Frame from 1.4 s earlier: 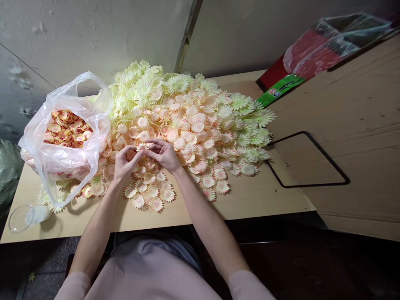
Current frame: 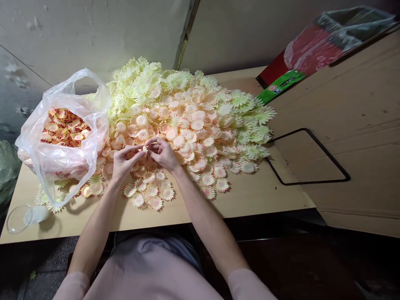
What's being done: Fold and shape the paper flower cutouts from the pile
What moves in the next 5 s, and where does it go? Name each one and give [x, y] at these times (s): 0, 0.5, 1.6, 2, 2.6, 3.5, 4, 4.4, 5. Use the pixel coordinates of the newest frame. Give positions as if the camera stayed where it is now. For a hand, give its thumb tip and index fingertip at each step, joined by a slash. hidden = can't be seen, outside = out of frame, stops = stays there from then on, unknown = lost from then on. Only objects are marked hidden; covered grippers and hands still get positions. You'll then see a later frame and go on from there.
left hand: [145, 154]/[143, 147] [144, 153]/[144, 146] [143, 157]/[141, 149] [139, 151]/[137, 145] [142, 153]/[141, 149] [140, 151]/[136, 148] [126, 143]/[125, 141] [143, 152]/[141, 146] [133, 147]/[128, 145]
right hand: [143, 153]/[147, 147] [149, 148]/[147, 153] [146, 150]/[147, 149] [144, 154]/[143, 153] [146, 153]/[144, 153] [146, 153]/[145, 153] [156, 145]/[157, 147] [146, 152]/[146, 153] [154, 144]/[155, 148]

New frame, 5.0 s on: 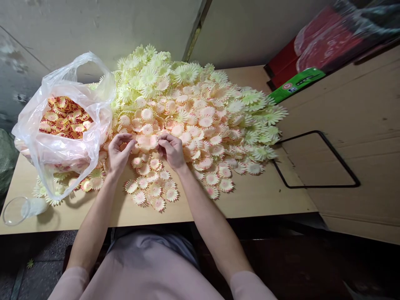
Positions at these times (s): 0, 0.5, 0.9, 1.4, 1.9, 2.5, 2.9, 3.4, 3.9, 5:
peach paper flower cutout: [154, 140] [145, 141] [147, 143] [152, 140] [146, 143] hidden hidden hidden hidden hidden
stack of peach paper flower cutouts: hidden hidden hidden hidden hidden [136, 162] [144, 153] [128, 174] stops
left hand: [136, 141]/[131, 139] [146, 148]/[142, 140] [142, 145]/[138, 139] [138, 142]/[133, 135] [144, 146]/[138, 143] [128, 136]/[125, 129] [133, 138]/[131, 134] [135, 139]/[135, 140] [143, 146]/[142, 144] [131, 139]/[128, 133]
right hand: [158, 139]/[159, 143] [150, 147]/[149, 148] [154, 142]/[154, 144] [153, 142]/[155, 145] [149, 147]/[150, 148] [139, 164]/[141, 156] [142, 151]/[140, 150] [151, 142]/[145, 141] [148, 145]/[147, 144] [127, 174]/[134, 171]

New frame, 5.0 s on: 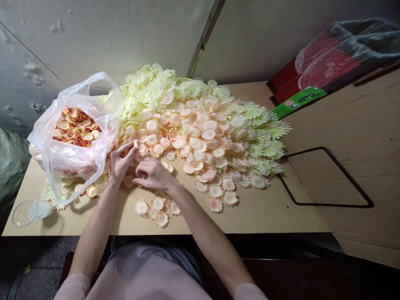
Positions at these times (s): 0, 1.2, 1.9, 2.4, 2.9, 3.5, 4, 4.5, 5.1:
stack of peach paper flower cutouts: [129, 181] [150, 152] stops
left hand: [136, 148]/[134, 142] [149, 157]/[147, 156] [149, 157]/[148, 157] [149, 156]/[147, 154] [149, 160]/[147, 156] [148, 160]/[148, 159] stops
right hand: [131, 182]/[139, 179] [151, 157]/[150, 158] [150, 160]/[150, 160] [152, 158]/[149, 158] [152, 158]/[149, 159] [153, 157]/[150, 159] [152, 159]/[149, 159] [152, 160]/[152, 157] [151, 161]/[151, 155]

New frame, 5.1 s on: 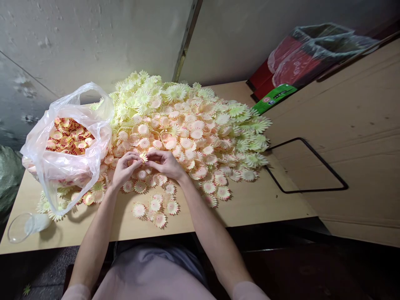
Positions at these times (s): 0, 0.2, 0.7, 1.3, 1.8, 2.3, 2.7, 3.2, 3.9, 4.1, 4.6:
left hand: [143, 162]/[142, 163] [140, 158]/[140, 154] [145, 162]/[143, 160] [142, 161]/[141, 161] [143, 161]/[143, 160] [144, 161]/[142, 162] [142, 160]/[142, 161] [142, 161]/[143, 156] [140, 157]/[137, 152] [143, 162]/[142, 155] [143, 159]/[142, 159]
right hand: [145, 164]/[145, 159] [149, 159]/[147, 155] [145, 161]/[147, 159] [146, 161]/[144, 161] [147, 159]/[144, 162] [143, 166]/[144, 161] [147, 157]/[146, 161] [148, 156]/[146, 158] [148, 155]/[150, 155] [145, 160]/[144, 162] [145, 161]/[144, 163]

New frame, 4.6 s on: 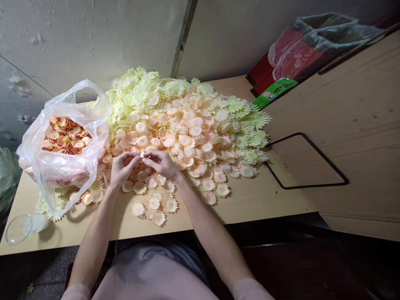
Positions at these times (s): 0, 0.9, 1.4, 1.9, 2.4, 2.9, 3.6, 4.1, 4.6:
left hand: [141, 158]/[140, 157] [143, 162]/[140, 161] [140, 160]/[141, 161] [139, 157]/[140, 159] [137, 157]/[139, 160] [128, 153]/[127, 157] [143, 159]/[137, 158] [135, 155]/[134, 159] [130, 150]/[129, 158]

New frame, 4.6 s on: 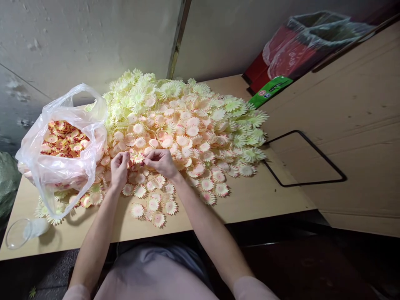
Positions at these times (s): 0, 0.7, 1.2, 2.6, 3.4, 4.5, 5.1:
left hand: [128, 152]/[128, 160] [130, 157]/[133, 157] [137, 158]/[136, 154] [140, 160]/[140, 157] [143, 164]/[140, 154] [137, 160]/[140, 156] [137, 160]/[140, 156]
right hand: [143, 161]/[146, 163] [142, 160]/[143, 158] [140, 161]/[139, 160] [143, 156]/[145, 151] [143, 159]/[139, 157] stops

